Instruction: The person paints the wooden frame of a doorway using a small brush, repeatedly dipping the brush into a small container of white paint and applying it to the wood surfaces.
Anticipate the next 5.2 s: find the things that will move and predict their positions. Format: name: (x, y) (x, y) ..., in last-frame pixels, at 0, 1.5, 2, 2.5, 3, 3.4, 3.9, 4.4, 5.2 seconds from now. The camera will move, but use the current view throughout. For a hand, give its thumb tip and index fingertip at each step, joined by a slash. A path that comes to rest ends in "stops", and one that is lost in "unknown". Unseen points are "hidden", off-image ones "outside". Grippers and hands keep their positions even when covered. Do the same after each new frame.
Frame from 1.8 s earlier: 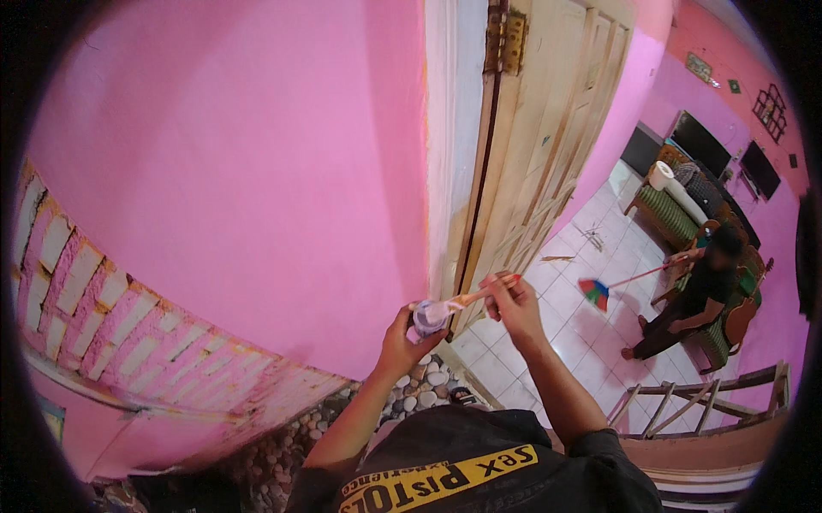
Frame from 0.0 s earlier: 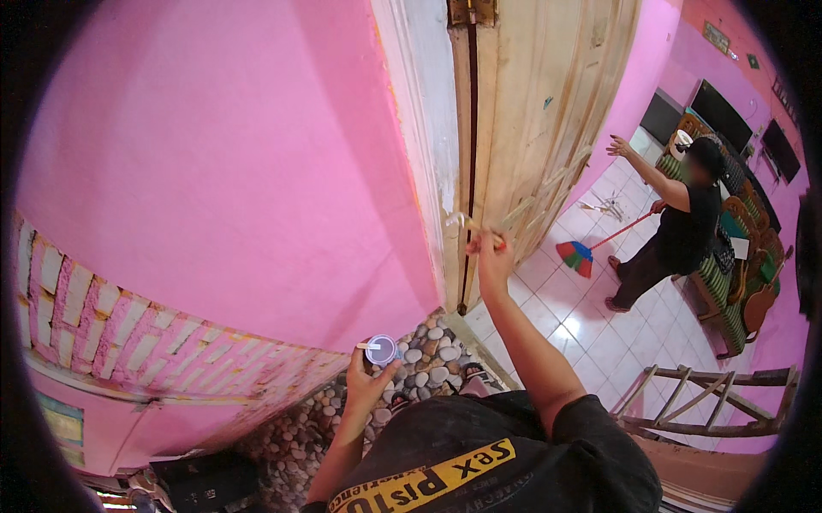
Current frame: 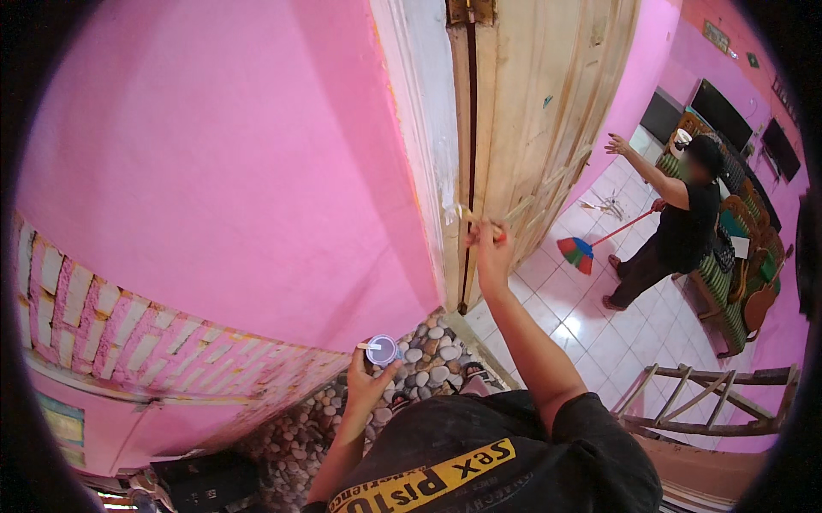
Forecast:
small wooden-handled paintbrush: (475, 222) (477, 227) (479, 225) (481, 187) (471, 239) (478, 169) (475, 208) (468, 255) (468, 252)
left hand: (399, 362)/(377, 342) (399, 369)/(379, 351) (401, 367)/(382, 350) (402, 369)/(382, 349) (400, 370)/(380, 351) (405, 371)/(387, 353) (402, 372)/(385, 355) stops
right hand: (485, 217)/(483, 220) (486, 221)/(482, 226) (490, 222)/(485, 226) (484, 195)/(484, 188) (470, 241)/(470, 230) (495, 177)/(484, 172) (481, 203)/(473, 207) (478, 251)/(471, 253) (476, 244)/(470, 247)

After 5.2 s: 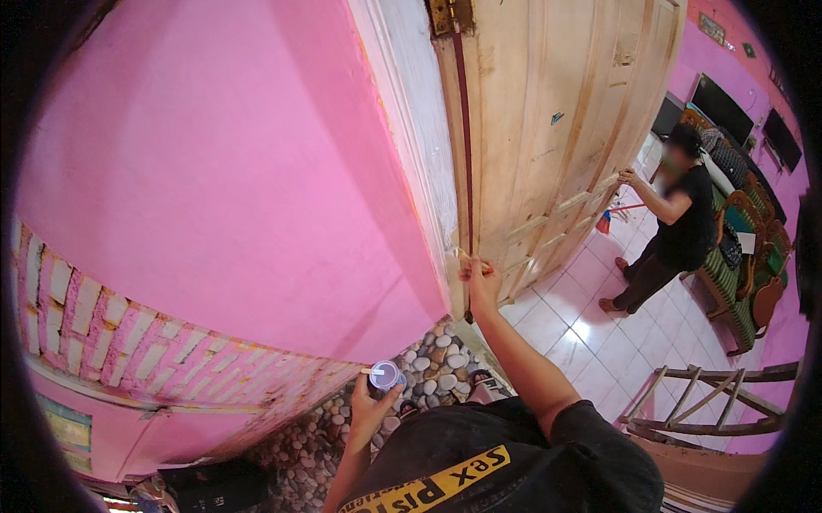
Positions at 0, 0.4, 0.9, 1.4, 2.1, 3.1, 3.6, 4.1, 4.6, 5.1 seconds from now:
small wooden-handled paintbrush: (469, 260) (466, 242) (464, 244) (463, 270) (397, 354) (369, 350) (421, 308) (446, 309) (474, 287) (474, 246)
small cup of white paint: (384, 377) (383, 380) (383, 383) (385, 368) (392, 353) (368, 350) (394, 326) (408, 318) (415, 307) (405, 330)
left hand: (402, 384)/(383, 369) (402, 387)/(383, 374) (401, 390)/(381, 376) (402, 375)/(379, 357) (407, 367)/(385, 337) (383, 365)/(366, 332) (411, 339)/(389, 312) (426, 327)/(405, 303) (432, 318)/(412, 292) (422, 340)/(403, 317)
right hand: (476, 253)/(470, 256) (483, 245)/(471, 244) (472, 245)/(468, 245) (478, 269)/(477, 268) (405, 359)/(404, 346) (371, 349)/(376, 340) (431, 297)/(432, 297) (468, 301)/(464, 304) (489, 291)/(479, 291) (484, 252)/(480, 254)

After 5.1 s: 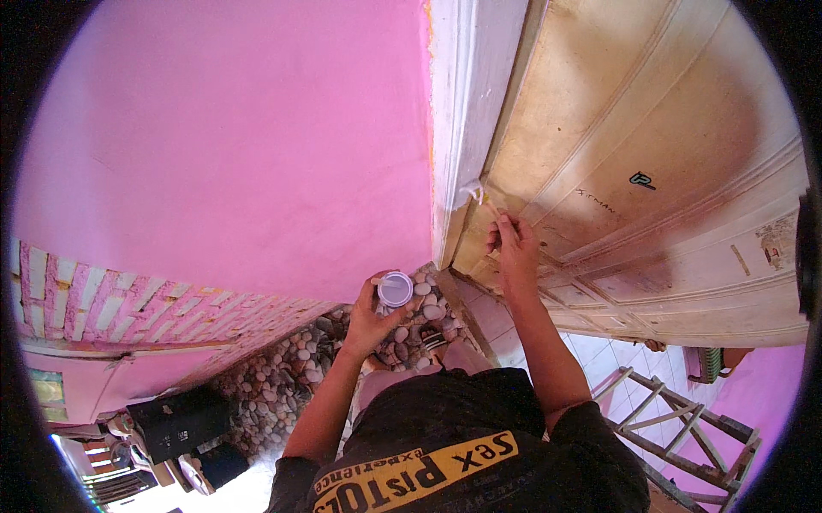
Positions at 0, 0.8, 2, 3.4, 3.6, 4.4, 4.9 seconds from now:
small wooden-handled paintbrush: (492, 209) (491, 235) (482, 235) (489, 219) (478, 239) (476, 229) (471, 236)
small cup of white paint: (394, 290) (386, 305) (394, 312) (376, 322) (381, 318) (368, 319) (365, 320)
left hand: (411, 305)/(394, 274) (400, 321)/(383, 291) (406, 329)/(391, 298) (393, 335)/(377, 309) (397, 333)/(379, 305) (385, 335)/(367, 302) (384, 335)/(364, 302)
right hand: (502, 220)/(496, 220) (499, 237)/(495, 239) (488, 241)/(491, 236) (495, 233)/(497, 231) (483, 241)/(485, 242) (481, 240)/(479, 241) (476, 243)/(475, 245)

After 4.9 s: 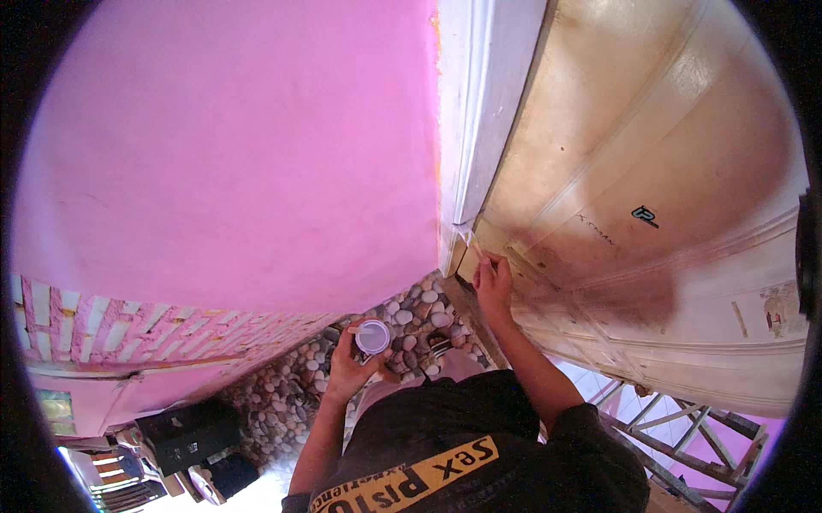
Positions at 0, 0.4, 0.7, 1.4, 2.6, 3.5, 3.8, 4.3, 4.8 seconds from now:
small wooden-handled paintbrush: (475, 249) (478, 259) (488, 243) (491, 245) (483, 227) (497, 215) (516, 183) (480, 242) (442, 323)
small cup of white paint: (371, 339) (377, 339) (377, 342) (378, 345) (382, 343) (390, 339) (393, 339) (386, 340) (387, 323)
left hand: (390, 353)/(370, 321) (393, 355)/(374, 325) (394, 358)/(375, 327) (395, 360)/(377, 331) (399, 359)/(380, 328) (404, 354)/(385, 325) (409, 357)/(390, 325) (403, 355)/(383, 325) (400, 341)/(385, 303)
right hand: (481, 256)/(480, 257) (482, 258)/(479, 267) (498, 248)/(492, 259) (502, 252)/(499, 261) (499, 232)/(491, 244) (511, 222)/(505, 233) (538, 210)/(525, 219) (490, 248)/(487, 258) (469, 339)/(471, 323)

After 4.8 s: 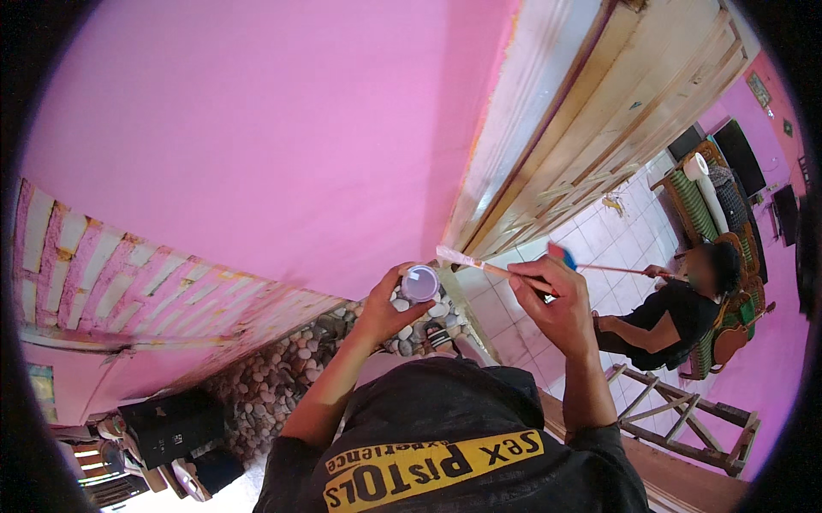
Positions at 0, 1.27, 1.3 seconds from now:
small wooden-handled paintbrush: (491, 269) (391, 299) (391, 297)
small cup of white paint: (419, 285) (388, 296) (388, 296)
left hand: (431, 303)/(417, 265) (397, 317)/(388, 274) (398, 317)/(389, 274)
right hand: (516, 282)/(517, 268) (391, 304)/(402, 300) (392, 303)/(403, 298)

